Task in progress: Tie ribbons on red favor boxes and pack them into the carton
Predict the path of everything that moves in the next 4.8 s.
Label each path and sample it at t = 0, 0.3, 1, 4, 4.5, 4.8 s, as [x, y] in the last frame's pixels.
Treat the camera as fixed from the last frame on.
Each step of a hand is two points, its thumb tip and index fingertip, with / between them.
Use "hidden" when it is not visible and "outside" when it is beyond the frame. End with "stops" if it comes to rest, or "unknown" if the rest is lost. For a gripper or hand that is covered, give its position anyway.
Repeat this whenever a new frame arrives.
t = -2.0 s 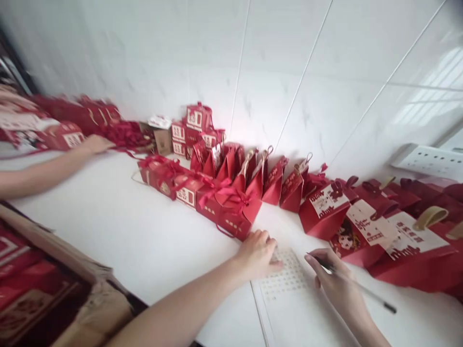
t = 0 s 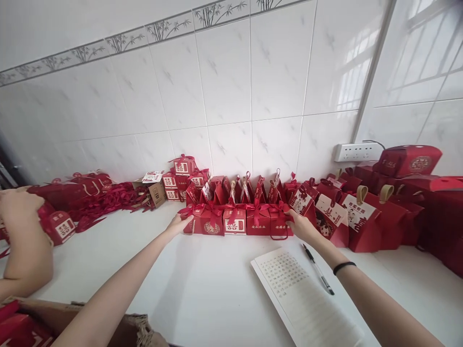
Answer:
red favor box with bow and red cord: [279, 223] [281, 222] [282, 216] hidden [374, 307] [341, 277]
left hand: [195, 214]/[190, 212] [196, 207]/[185, 200] [265, 228]/[269, 216] [195, 164]/[185, 157] [244, 159]/[249, 148] [329, 234]/[361, 240]
right hand: [288, 220]/[282, 216] [285, 221]/[284, 203] [290, 223]/[276, 191] unknown

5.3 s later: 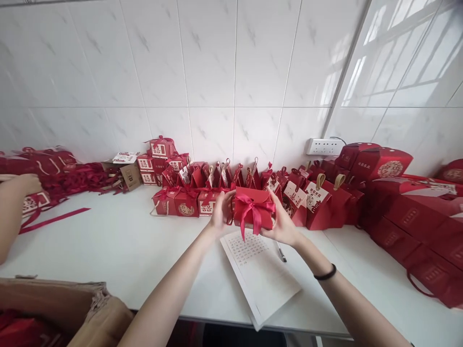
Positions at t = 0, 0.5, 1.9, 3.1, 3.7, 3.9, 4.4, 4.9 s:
red favor box with bow and red cord: [253, 209] [247, 220] [245, 226] [242, 230] [240, 230] [244, 227] [242, 228] [253, 232]
left hand: [225, 189]/[240, 193] [235, 210]/[233, 201] [180, 174]/[185, 175] [231, 140]/[229, 144] [213, 156]/[211, 157] [203, 158]/[206, 158] [210, 157]/[212, 158] [234, 139]/[251, 144]
right hand: [253, 227]/[267, 186] [250, 237]/[257, 203] [248, 237]/[255, 207] [245, 243]/[252, 210] stops

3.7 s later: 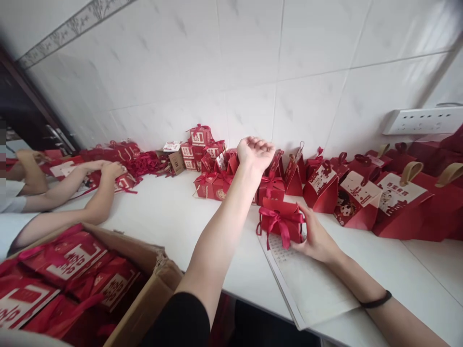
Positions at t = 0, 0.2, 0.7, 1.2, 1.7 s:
red favor box with bow and red cord: [281, 222] [286, 219] [283, 220] [296, 226] [289, 213]
left hand: [253, 139]/[251, 140] [241, 142]/[245, 142] [249, 141]/[252, 142] [284, 115]/[310, 119] [270, 147]/[272, 163]
right hand: [286, 236]/[295, 202] [287, 236]/[297, 200] [285, 235]/[296, 200] [284, 234]/[294, 201] [289, 232]/[306, 196]

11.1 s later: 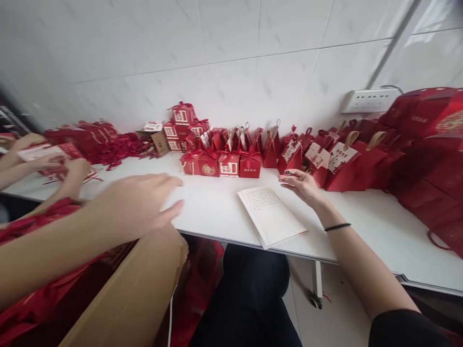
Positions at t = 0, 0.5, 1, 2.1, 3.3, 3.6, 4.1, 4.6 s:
black and clear pen: [292, 174] [271, 176] [266, 182] [269, 190] [283, 180] [306, 186] [298, 192] [288, 193]
left hand: [195, 197]/[194, 191] [267, 182]/[264, 190] [267, 187]/[266, 192] [268, 187]/[267, 191] [264, 187]/[263, 192] [263, 186]/[263, 190] [267, 189]/[269, 189] [264, 186]/[265, 188]
right hand: [283, 177]/[286, 174] [265, 185]/[263, 193] [265, 192]/[273, 199] [266, 201]/[273, 205] [277, 182]/[278, 180] [302, 183]/[297, 179] [301, 194]/[291, 181] [290, 194]/[288, 189]

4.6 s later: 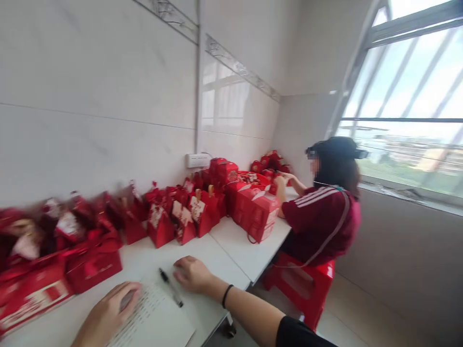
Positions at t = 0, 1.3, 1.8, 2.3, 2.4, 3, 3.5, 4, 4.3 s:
red favor box with gold lettering: [94, 263] [94, 263] [128, 256] outside outside outside outside outside outside
left hand: [137, 293]/[140, 292] [90, 280]/[85, 247] [116, 281]/[112, 228] outside/[143, 306] outside/[148, 319] [154, 339]/[168, 334] [155, 335]/[160, 334] [159, 334]/[164, 333] [159, 335]/[165, 336]
right hand: [175, 276]/[172, 269] [198, 303]/[196, 308] [204, 298]/[201, 303] [186, 301]/[181, 288] [179, 302]/[176, 294] [175, 325]/[188, 334] [176, 346]/outside outside outside

